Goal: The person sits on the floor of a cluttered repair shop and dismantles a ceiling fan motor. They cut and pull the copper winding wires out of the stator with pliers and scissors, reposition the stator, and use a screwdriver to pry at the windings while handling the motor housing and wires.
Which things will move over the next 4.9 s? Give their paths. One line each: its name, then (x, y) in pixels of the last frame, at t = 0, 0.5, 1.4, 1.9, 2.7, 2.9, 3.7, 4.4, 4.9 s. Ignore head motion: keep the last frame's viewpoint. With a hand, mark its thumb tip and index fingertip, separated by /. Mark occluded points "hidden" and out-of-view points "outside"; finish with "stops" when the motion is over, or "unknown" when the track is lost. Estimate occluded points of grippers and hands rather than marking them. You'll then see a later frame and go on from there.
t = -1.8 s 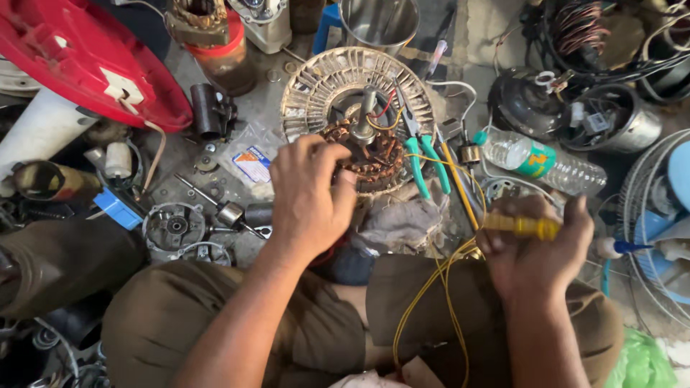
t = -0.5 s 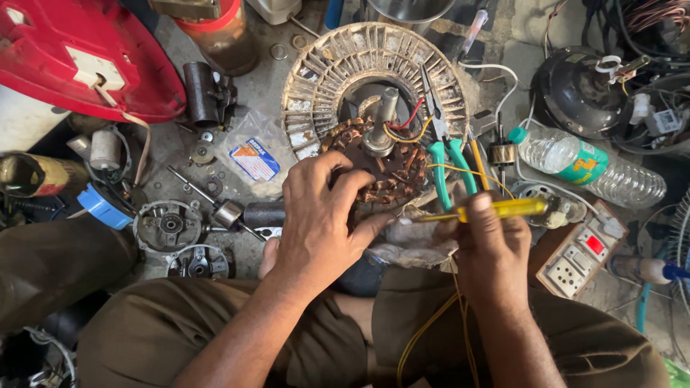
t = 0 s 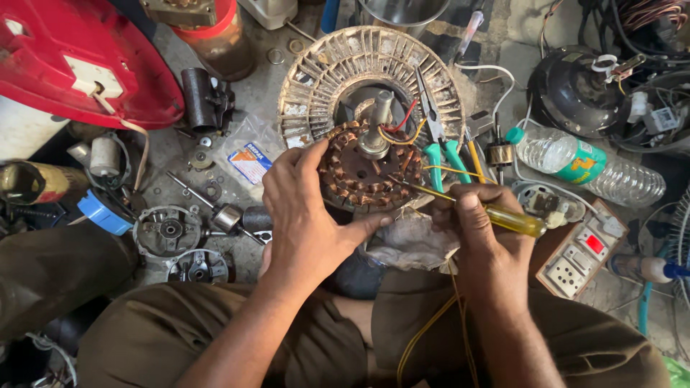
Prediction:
yellow-handled screwdriver: (485, 212) (476, 204) (475, 206) (476, 200) (469, 202) (471, 203) (471, 205) (475, 203) (463, 206)
left hand: (385, 221)/(325, 139) (386, 222)/(324, 137) (387, 222)/(325, 137) (386, 224)/(325, 138) (382, 227)/(356, 170) (382, 230)/(373, 192) (381, 224)/(372, 179) stops
right hand: (470, 197)/(459, 193) (444, 200)/(439, 191) (450, 204)/(448, 192) (445, 199)/(451, 186) (443, 203)/(448, 187) (445, 202)/(449, 188) (443, 202)/(444, 190) (447, 200)/(449, 186) (437, 207)/(437, 192)

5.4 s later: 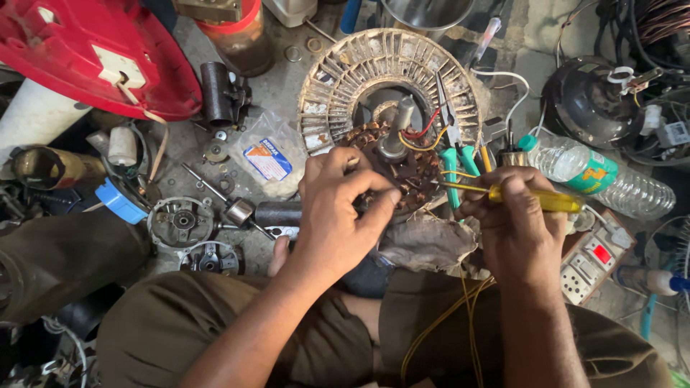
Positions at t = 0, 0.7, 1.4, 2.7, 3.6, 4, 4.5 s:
yellow-handled screwdriver: (517, 196) (496, 195) (489, 239) (478, 231) (477, 231) (474, 232) (470, 232)
left hand: (394, 199)/(386, 192) (366, 168)/(350, 161) (376, 165)/(356, 157) (358, 144)/(354, 155) stops
right hand: (515, 185)/(498, 181) (483, 176)/(474, 175) (450, 217)/(469, 222) (430, 206)/(447, 208) stops

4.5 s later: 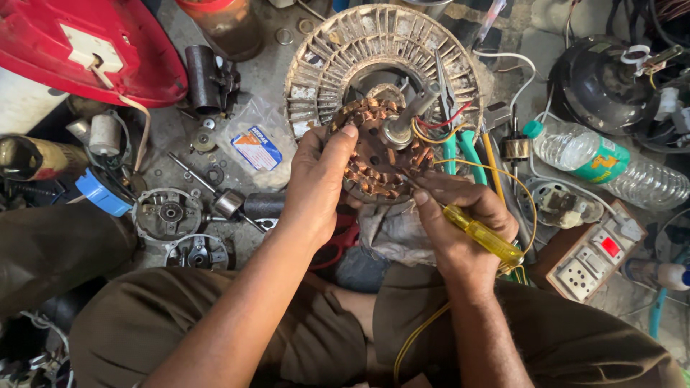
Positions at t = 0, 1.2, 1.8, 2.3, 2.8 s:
yellow-handled screwdriver: (468, 224) (468, 225) (473, 224) (469, 224) (509, 250)
left hand: (347, 127)/(346, 138) (345, 128)/(346, 140) (347, 129)/(345, 141) (349, 130)/(347, 138) (359, 140)/(344, 131)
right hand: (421, 196)/(441, 201) (420, 202)/(438, 204) (427, 195)/(444, 201) (427, 199)/(444, 199) (469, 221)/(481, 221)

